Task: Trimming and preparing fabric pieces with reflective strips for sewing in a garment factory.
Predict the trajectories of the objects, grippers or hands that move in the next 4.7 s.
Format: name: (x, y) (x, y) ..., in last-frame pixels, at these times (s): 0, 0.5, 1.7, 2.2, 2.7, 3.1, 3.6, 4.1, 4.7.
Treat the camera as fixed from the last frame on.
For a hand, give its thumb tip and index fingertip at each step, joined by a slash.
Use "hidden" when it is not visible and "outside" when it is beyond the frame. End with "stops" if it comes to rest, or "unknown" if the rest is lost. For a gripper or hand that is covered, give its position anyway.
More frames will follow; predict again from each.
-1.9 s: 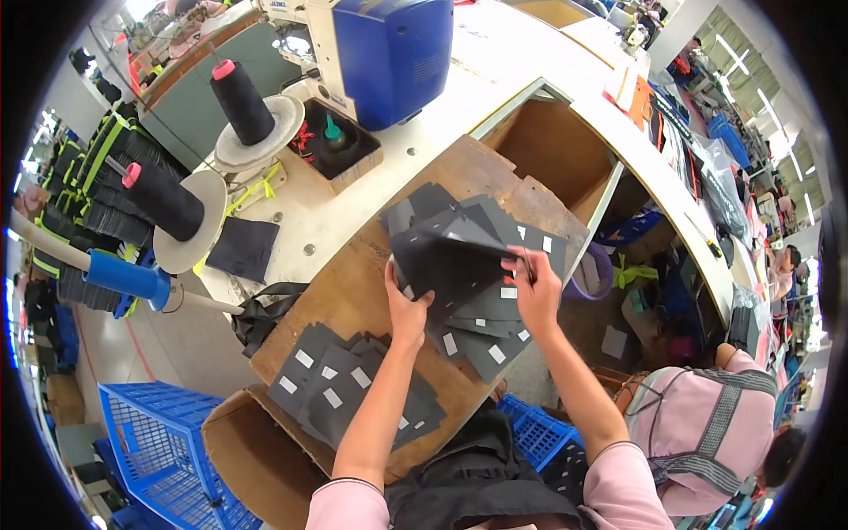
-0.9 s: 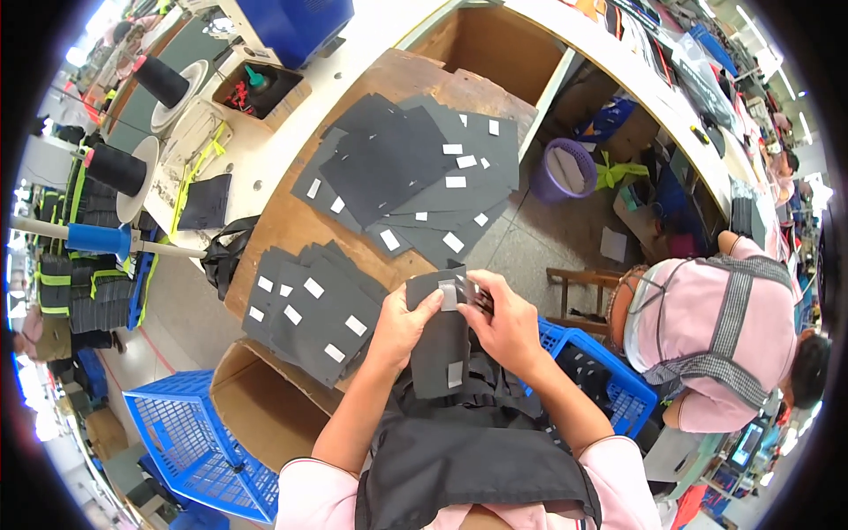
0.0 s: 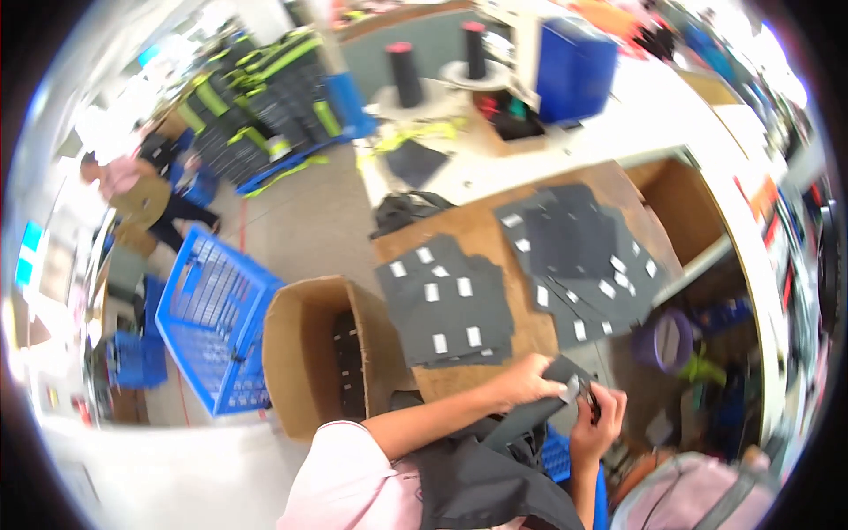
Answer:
dark gray fabric panel with reflective strips: (537, 404) (552, 371) (513, 405) (529, 395) (542, 383) (538, 381) (525, 373) (539, 377) (525, 364)
thread snips with orange cord: (591, 401) (585, 379) (584, 409) (580, 401) (540, 440) (559, 409) (545, 423) (524, 432) (527, 428)
left hand: (565, 391)/(570, 382) (548, 361)/(547, 354) (538, 387)/(539, 382) (527, 424)/(530, 397) (539, 408)/(545, 379) (554, 401)/(552, 372) (547, 392)/(535, 349) (551, 401)/(543, 350) unknown
right hand: (585, 400)/(593, 388) (573, 390)/(584, 383) (574, 404)/(595, 386) (559, 397)/(559, 400) (534, 447)/(549, 435) (550, 414)/(556, 392) (533, 427)/(549, 413) (524, 443)/(536, 428) (529, 440)/(539, 427)

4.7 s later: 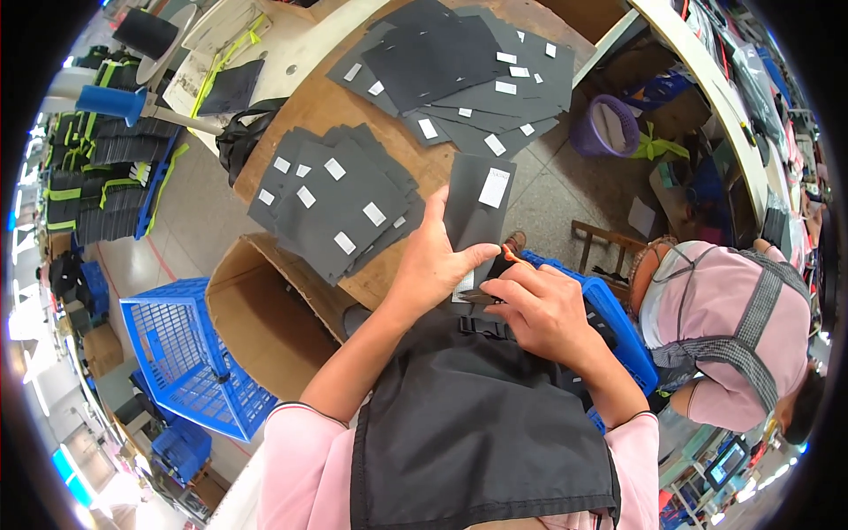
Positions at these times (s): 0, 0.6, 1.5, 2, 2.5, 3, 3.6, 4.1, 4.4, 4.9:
dark gray fabric panel with reflective strips: (449, 213) (422, 205) (343, 206) stops
dark gray fabric panel with reflective strips: (432, 60) (432, 60) (420, 43) (451, 141) (469, 240) (477, 258) (486, 294) (475, 274) (479, 283) (514, 245)
thread snips with orange cord: (482, 297) (484, 293) (453, 66) (544, 189) (536, 217) (529, 234) (550, 244) (511, 270) (520, 270) (585, 220)
right hand: (495, 309)/(496, 291) (488, 305)/(487, 283) (447, 67)/(461, 71) (519, 187)/(519, 198) (524, 226)/(537, 199) (528, 247)/(539, 224) (533, 252)/(545, 237) (522, 279)/(527, 258) (526, 280)/(534, 262) (565, 226)/(582, 219)

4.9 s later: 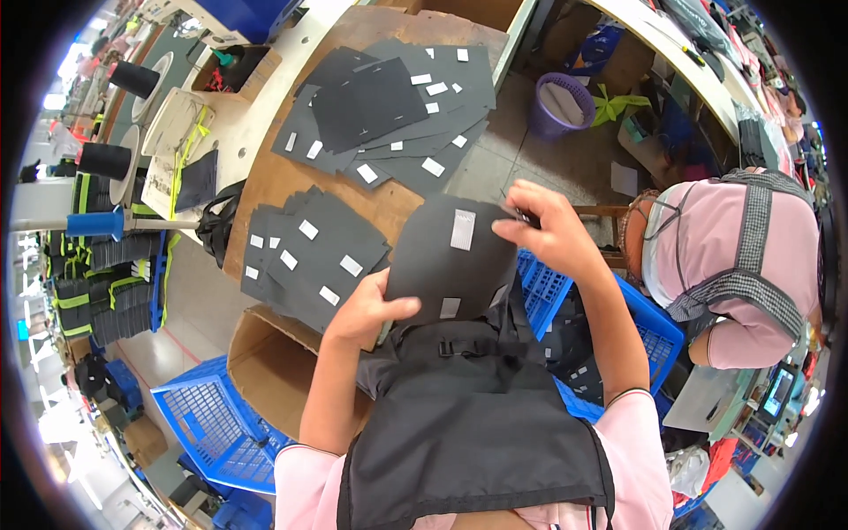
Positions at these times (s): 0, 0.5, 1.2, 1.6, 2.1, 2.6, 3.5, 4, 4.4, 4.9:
dark gray fabric panel with reflective strips: (453, 262) (411, 261) (418, 255) (422, 257) (419, 259) (420, 260) (476, 251) (466, 235) (450, 230) (448, 235)
thread snips with orange cord: (521, 215) (478, 304) (479, 312) (496, 319) (474, 325) (474, 330) (523, 275) (529, 269) (502, 306) (497, 306)
left hand: (417, 293)/(424, 260) (412, 261)/(418, 252) (422, 263)/(428, 252) (427, 266)/(434, 257) (425, 266)/(431, 255) (413, 258)/(421, 248) (470, 308)/(460, 260) (469, 280)/(460, 249) (458, 275)/(448, 247) (453, 279)/(440, 246)
right hand: (503, 228)/(519, 215) (477, 317)/(478, 292) (487, 321)/(484, 301) (493, 333)/(489, 312) (482, 330)/(472, 317) (479, 334)/(473, 315) (494, 265)/(499, 252) (500, 264)/(511, 238) (499, 314)/(507, 294) (501, 318)/(503, 296)

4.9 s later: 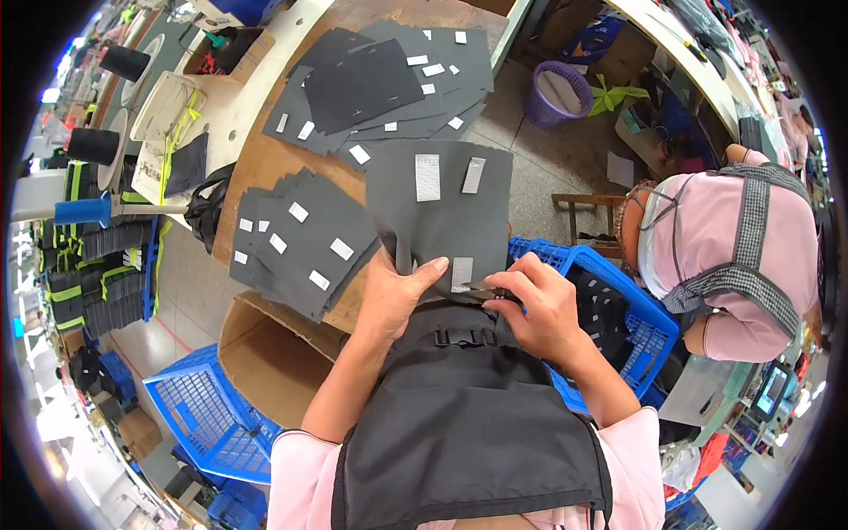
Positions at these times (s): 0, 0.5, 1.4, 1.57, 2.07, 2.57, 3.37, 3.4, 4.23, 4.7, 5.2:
dark gray fabric panel with reflective strips: (440, 215) (443, 217) (439, 213) (436, 210) (429, 211) (538, 216) (655, 430) (656, 432) (670, 445) (673, 436) (674, 438)
thread snips with orange cord: (492, 290) (483, 293) (490, 292) (496, 289) (491, 290) (533, 292) (609, 461) (611, 464) (643, 469) stops
left hand: (445, 261)/(431, 227) (443, 267)/(422, 225) (438, 261)/(424, 225) (437, 258)/(421, 221) (434, 258)/(419, 220) (497, 265)/(490, 231) (629, 413)/(627, 405) (631, 417)/(629, 409) (654, 431)/(650, 428) (653, 423)/(649, 420) (654, 424)/(650, 420)
right hand: (496, 302)/(497, 279) (492, 304)/(493, 282) (489, 301)/(489, 282) (490, 300)/(490, 280) (481, 302)/(486, 282) (512, 295)/(527, 274) (609, 461)/(623, 458) (611, 464)/(625, 461) (643, 461)/(652, 462) stops

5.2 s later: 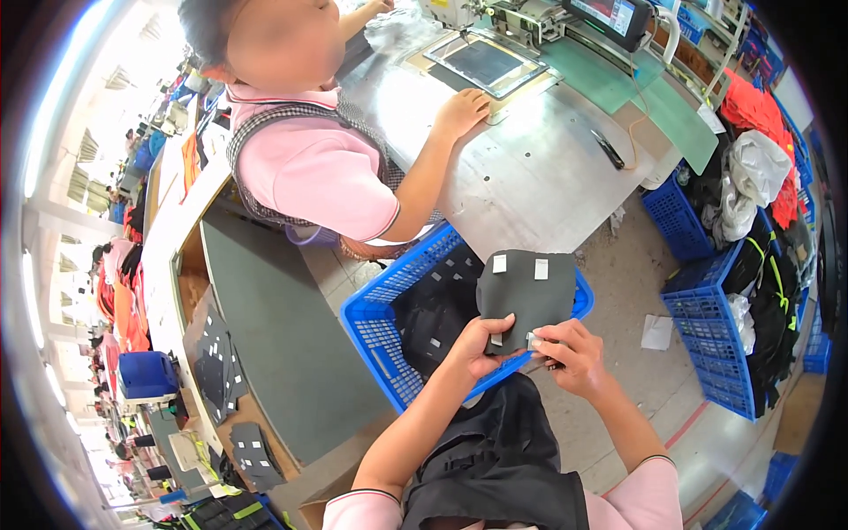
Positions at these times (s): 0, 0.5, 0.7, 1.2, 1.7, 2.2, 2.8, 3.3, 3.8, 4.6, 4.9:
dark gray fabric panel with reflective strips: (526, 299) (541, 314) (548, 323) (554, 343) (572, 325) (556, 291) (571, 200) stops
thread snips with orange cord: (547, 364) (552, 379) (554, 384) (557, 398) (565, 378) (568, 340) (598, 321) (591, 335) (580, 347) (583, 348) (622, 323)
left hand: (511, 315)/(516, 313) (517, 324)/(522, 324) (518, 329)/(524, 328) (507, 348)/(520, 361) (517, 359)/(533, 373) (531, 298)/(541, 314) (492, 275)/(516, 275) (495, 267)/(529, 269) (503, 262)/(538, 265) (494, 246)/(544, 256) (515, 240)/(540, 243)
right hand: (544, 355)/(539, 345) (554, 363)/(549, 355) (558, 368)/(552, 365) (563, 388)/(557, 382) (567, 370)/(560, 360) (567, 331)/(563, 315) (578, 309)/(570, 303) (574, 328)/(563, 331) (567, 338)/(556, 342) (568, 341)/(558, 345) (606, 311)/(594, 314)

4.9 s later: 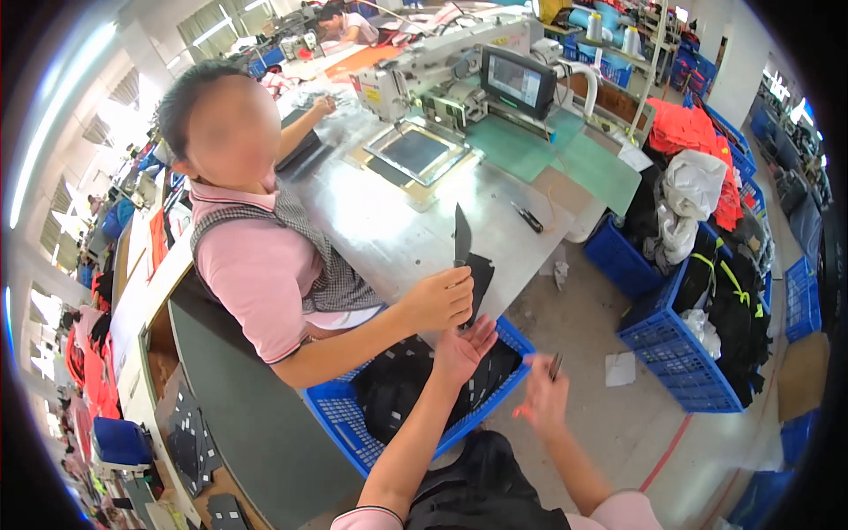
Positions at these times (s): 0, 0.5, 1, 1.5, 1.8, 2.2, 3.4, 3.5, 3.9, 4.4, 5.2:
dark gray fabric panel with reflective strips: (469, 269) (495, 298) (460, 355) (415, 405) (413, 444) (429, 408) (469, 437) (484, 436) (452, 449) (449, 461) (433, 462)
thread snips with orange cord: (555, 367) (552, 329) (560, 325) (503, 353) (514, 381) (527, 380) (531, 391) (534, 394) (492, 411) (476, 431) (463, 437)
left hand: (448, 310)/(473, 310) (465, 311)/(483, 318) (436, 400)/(425, 379) outside (403, 494)/(396, 482) outside (432, 461)/(426, 444) (409, 456)/(402, 445) (388, 480)/(383, 475) (392, 472)/(388, 467) (391, 473)/(389, 467)
right hand: (537, 359)/(527, 364) (547, 317)/(533, 320) (541, 324)/(543, 330) (482, 343)/(482, 343) (491, 378)/(489, 373) (506, 385)/(510, 381) (509, 397)/(508, 391) (511, 400)/(510, 396) (469, 422)/(469, 417) (456, 443)/(451, 435) (443, 451)/(438, 445)

